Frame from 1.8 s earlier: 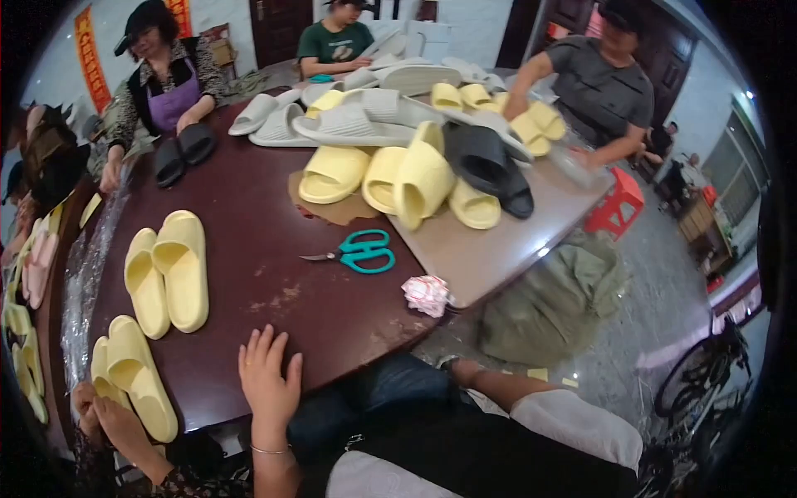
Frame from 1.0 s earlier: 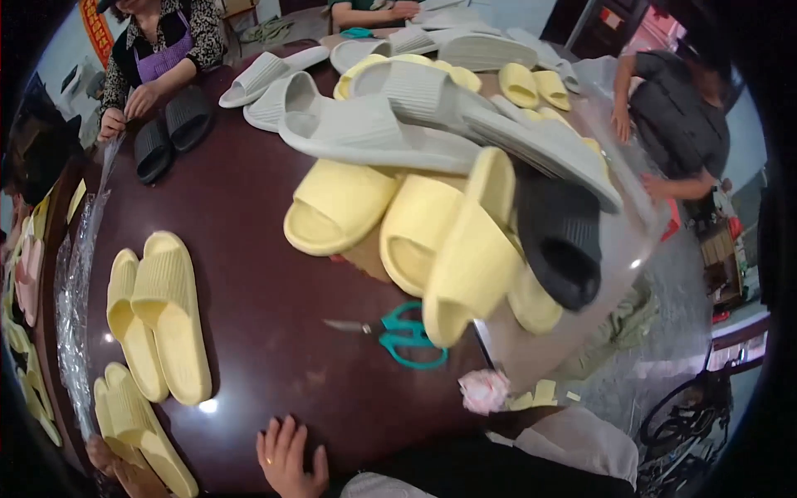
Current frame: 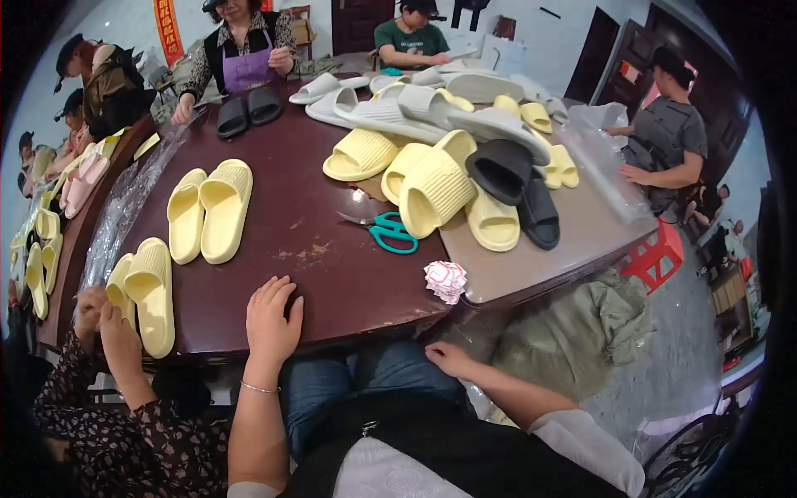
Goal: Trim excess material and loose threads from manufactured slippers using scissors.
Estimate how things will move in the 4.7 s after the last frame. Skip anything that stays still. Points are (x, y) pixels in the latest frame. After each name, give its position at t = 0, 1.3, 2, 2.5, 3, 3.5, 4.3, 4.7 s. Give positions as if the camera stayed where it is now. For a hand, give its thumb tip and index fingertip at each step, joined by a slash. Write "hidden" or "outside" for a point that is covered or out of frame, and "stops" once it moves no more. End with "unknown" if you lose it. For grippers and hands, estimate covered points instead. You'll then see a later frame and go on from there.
teal-handled scissors: (386, 230) (373, 218) (382, 260) (374, 241) (421, 211) (432, 231) (436, 178) (344, 187)
yellow slipper: (361, 156) (361, 156) (293, 195) (300, 209) (297, 220) (311, 221) (306, 265) (282, 249)
yellow slipper: (403, 172) (403, 172) (343, 217) (357, 210) (368, 227) (368, 227) (348, 141) (316, 188)
left hand: (298, 300)/(293, 284) (349, 187)/(358, 175) (290, 226)/(286, 234) (319, 239)/(313, 244) (285, 416)/(278, 419) (333, 262)/(331, 226) (285, 258)/(279, 258) (268, 243)/(260, 241)
right hand: (425, 352)/(426, 348) (376, 249)/(366, 227) (400, 271)/(393, 256) (396, 263)/(390, 229) (419, 231)/(432, 205) (423, 248)/(423, 217) (447, 185)/(422, 165) (340, 200)/(342, 193)

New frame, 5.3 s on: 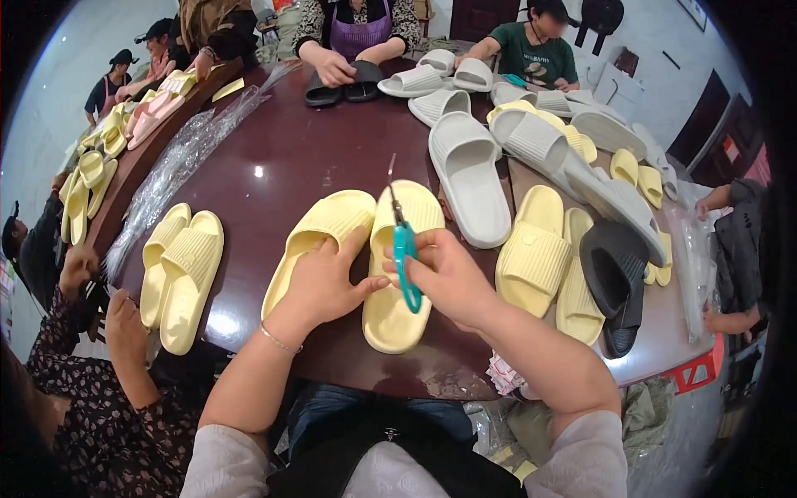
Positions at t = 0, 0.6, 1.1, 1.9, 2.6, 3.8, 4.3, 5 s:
teal-handled scissors: (403, 249) (492, 258) (442, 298) (404, 294) stops
yellow slipper: (318, 237) (320, 199) (364, 230) (395, 225) (395, 216) (422, 192) (425, 194) (406, 202)
yellow slipper: (398, 268) (388, 227) (277, 237) (285, 224) (272, 229) (292, 226) (293, 231) (280, 224)
red-bordered white sticker: hidden hidden (365, 285) (378, 311) (370, 307) hidden hidden hidden
red-bordered white sticker: hidden hidden (293, 293) (309, 315) (308, 325) (292, 324) (292, 327) (298, 370)
left hand: (382, 280)/(358, 227) (352, 203)/(345, 186) (294, 231)/(326, 201) (294, 245)/(333, 214) (279, 221)/(295, 203) (187, 197)/(187, 191) (167, 226)/(168, 218) (166, 247)/(170, 230)
right hand: (400, 259)/(407, 245) (479, 270)/(493, 253) (453, 314)/(449, 290) (391, 314)/(396, 301) (379, 316)/(385, 310) (308, 320)/(306, 307) (308, 322)/(305, 309) (314, 384)/(311, 376)

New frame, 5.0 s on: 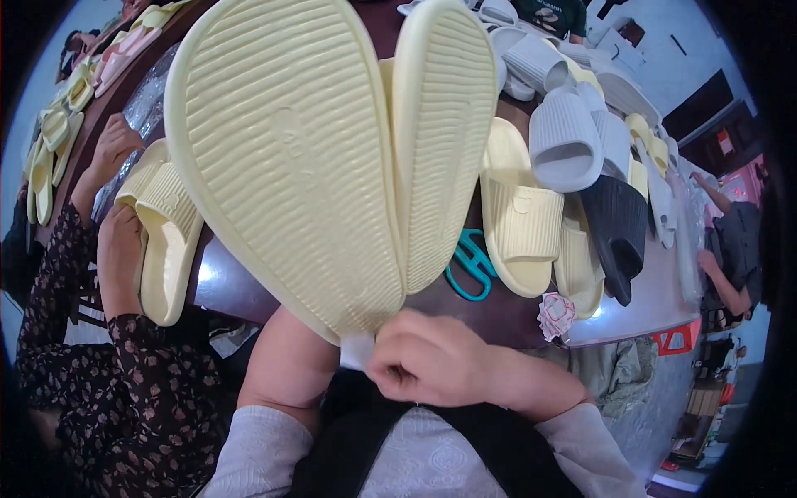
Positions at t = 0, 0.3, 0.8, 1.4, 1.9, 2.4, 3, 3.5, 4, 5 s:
yellow slipper: (446, 137) (359, 112) (309, 100) (256, 93) (243, 128) stops
yellow slipper: (286, 162) (222, 171) (336, 93) (297, 134) (316, 121) stops
yellow slipper: (519, 212) (519, 212) (519, 212) (519, 212) (497, 190) (521, 160) (449, 200) (386, 255) (360, 220) (360, 220)
yellow slipper: (578, 265) (578, 265) (578, 265) (578, 265) (578, 265) (582, 223) (623, 275) (537, 275) (494, 195) (485, 248)
red-bordered white sticker: (356, 351) (513, 315) (538, 297) hidden hidden hidden hidden hidden hidden hidden
left hand: (143, 210)/(146, 186) (237, 145)/(252, 118) (271, 94)/(284, 65) (257, 97)/(250, 75) (486, 214)/(489, 172) (510, 186)/(498, 151) (479, 219)/(466, 186) (411, 210)/(437, 182) (510, 339)/(539, 331) (493, 342)/(495, 328)
right hand: (376, 365)/(380, 358) (516, 330)/(532, 320) (542, 297)/(558, 292) (525, 274)/(541, 246) (512, 257)/(527, 216) (565, 222)/(577, 210) (573, 224)/(576, 216) (444, 213)/(459, 193) (405, 252)/(407, 236) (460, 293)/(462, 260)

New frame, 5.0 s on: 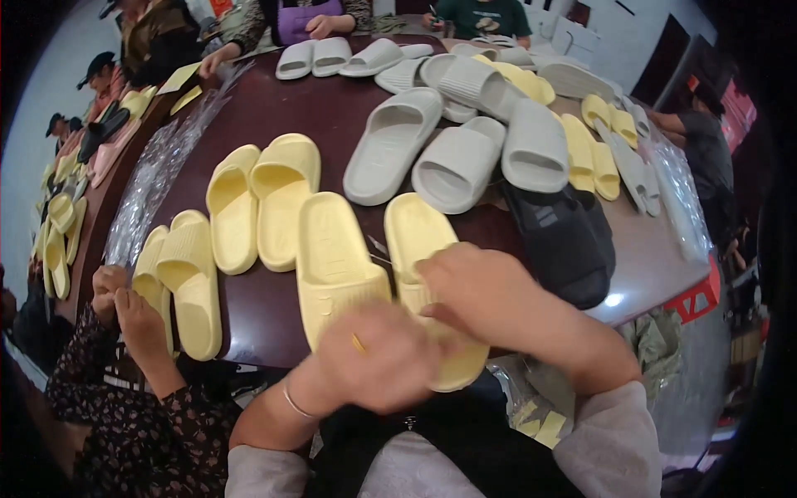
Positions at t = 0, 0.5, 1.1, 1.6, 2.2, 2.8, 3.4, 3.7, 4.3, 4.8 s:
teal-handled scissors: (379, 251) (379, 251) (379, 251) (379, 251) (463, 262) (518, 274) (470, 272) (459, 268) (462, 266) (502, 248)
yellow slipper: (339, 268) (353, 287) (269, 107) (260, 156) (420, 211) (408, 224) stops
yellow slipper: (430, 274) (398, 251) (204, 76) (191, 144) (347, 174) (338, 214) stops
left hand: (452, 354)/(444, 340) (422, 336)/(417, 294) (205, 81)/(216, 76) (217, 111)/(226, 110) (376, 193)/(377, 164) (388, 273)/(396, 234) (390, 271)/(390, 258) (391, 276)/(395, 263) (386, 277)/(393, 263) (481, 408)/(492, 399)
right hand: (430, 316)/(428, 287) (456, 331)/(458, 293) (556, 314)/(562, 303) (530, 311)/(533, 305) (457, 306)/(451, 282) (534, 319)/(541, 288) (477, 312)/(480, 260) (464, 306)/(470, 255) (464, 300)/(473, 253) (500, 276)/(515, 226)

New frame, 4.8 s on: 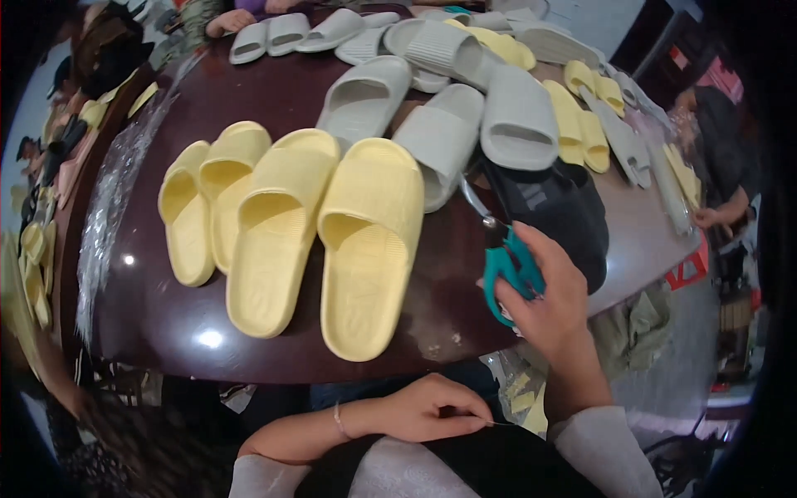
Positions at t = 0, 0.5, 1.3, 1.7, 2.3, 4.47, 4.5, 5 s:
teal-handled scissors: (506, 255) (554, 302) (533, 299) (508, 287) (511, 288) (464, 191) (463, 195) (443, 124)
yellow slipper: (370, 247) (370, 247) (364, 208) (277, 198) stops
gray slipper: (364, 102) (364, 102) (364, 102) (364, 102) (388, 154) (372, 255) stops
gray slipper: (442, 51) (442, 51) (442, 51) (442, 51) (442, 51) (442, 51) (442, 51) (394, 117)
left hand: (480, 422)/(492, 413) (514, 403)/(524, 389) (383, 294)/(385, 246) (316, 247)/(313, 202) (413, 235)/(423, 197) (312, 379)/(318, 392) (314, 389)/(318, 396) (374, 365)/(374, 318)
right hand: (501, 281)/(520, 225) (552, 313)/(564, 261) (523, 311)/(541, 266) (502, 310)/(518, 260) (509, 311)/(520, 263) (466, 214)/(462, 165) (468, 213)/(464, 163) (438, 137)/(442, 104)

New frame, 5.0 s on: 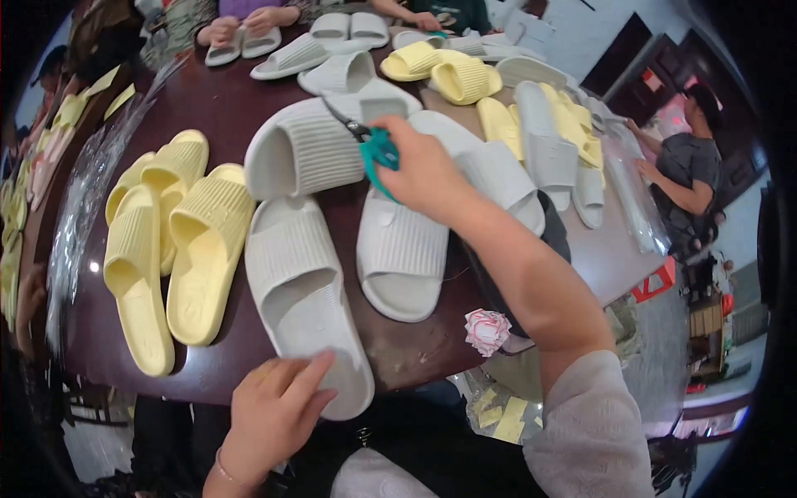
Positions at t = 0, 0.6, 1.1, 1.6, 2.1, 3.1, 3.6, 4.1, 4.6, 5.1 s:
teal-handled scissors: (374, 147) (295, 112) (320, 241) (454, 244) (397, 291) (409, 341) (372, 353) (460, 265) (457, 243) (431, 319)
gray slipper: (305, 299) (292, 277) (267, 231) (298, 231) (217, 295) (162, 245) (255, 210) stops
gray slipper: (321, 143) (325, 94) (366, 202) (388, 231) (315, 262) (230, 204) (342, 167) stops
gray slipper: (403, 243) (403, 243) (403, 243) (403, 243) (403, 243) (403, 243) (439, 184) (413, 190) (372, 213) (330, 232)
gray slipper: (492, 174) (492, 174) (492, 174) (492, 174) (492, 174) (492, 174) (492, 174) (465, 189) (428, 235) (402, 242)
left hand: (327, 404)/(319, 359) (311, 275)/(301, 243) (315, 283)/(296, 239) (324, 258)/(303, 206) (365, 398)/(354, 345) (250, 308)/(227, 284) (444, 275)/(448, 238) (360, 246)/(349, 265) (327, 295)/(334, 300) (343, 317)/(350, 310)
right hand: (369, 161)/(372, 124) (295, 134)/(313, 87) (316, 273)/(327, 209) (441, 258)/(467, 208) (395, 307)/(401, 255) (409, 351)/(407, 302) (389, 371)/(375, 287) (453, 284)/(466, 228) (446, 271)/(464, 212) (436, 343)/(431, 288)

